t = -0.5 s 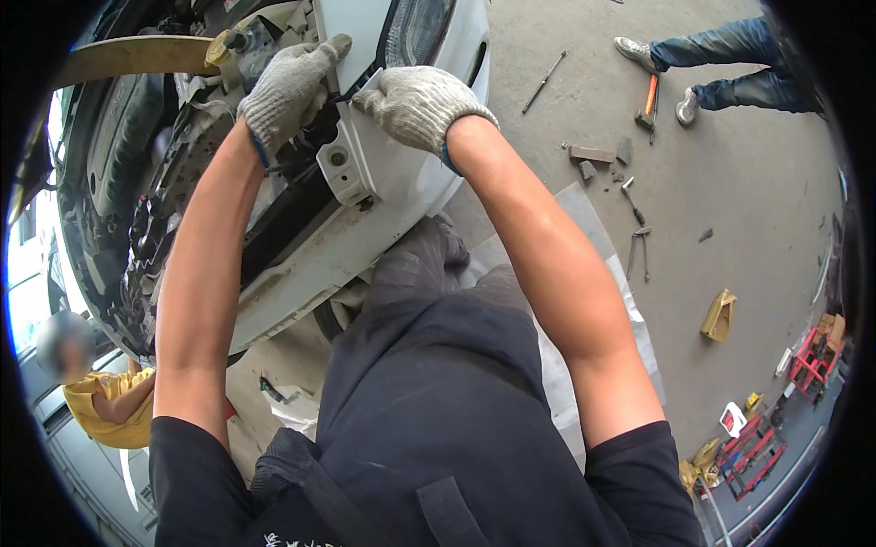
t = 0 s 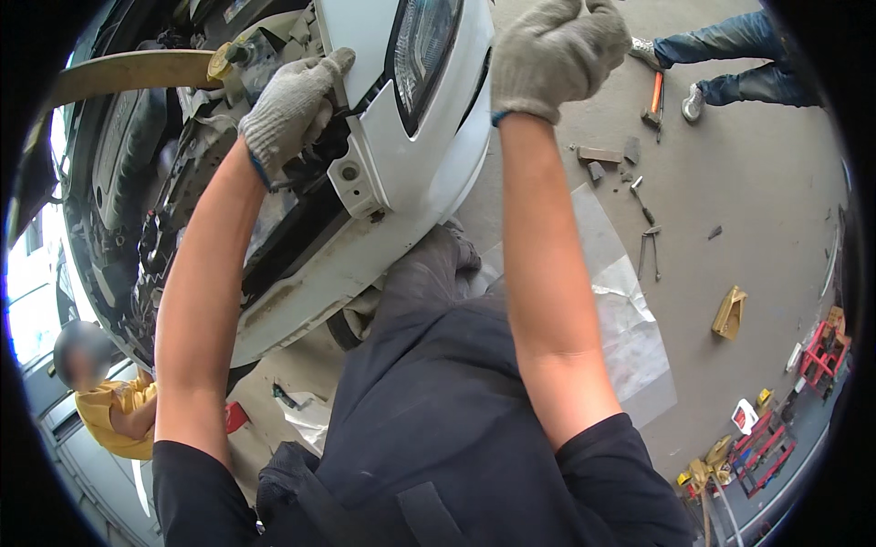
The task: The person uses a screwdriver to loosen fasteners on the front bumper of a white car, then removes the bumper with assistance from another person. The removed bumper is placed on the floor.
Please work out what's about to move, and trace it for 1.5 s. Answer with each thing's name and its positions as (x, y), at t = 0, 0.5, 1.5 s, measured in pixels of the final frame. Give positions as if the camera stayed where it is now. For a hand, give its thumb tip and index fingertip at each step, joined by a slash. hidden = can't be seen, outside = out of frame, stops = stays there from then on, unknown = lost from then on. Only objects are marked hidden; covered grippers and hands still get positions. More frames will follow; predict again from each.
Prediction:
left hand: (349, 53)/(341, 84) (349, 51)/(341, 84) (356, 106)/(350, 83)
right hand: (530, 2)/outside (430, 8)/outside (494, 104)/(500, 102)

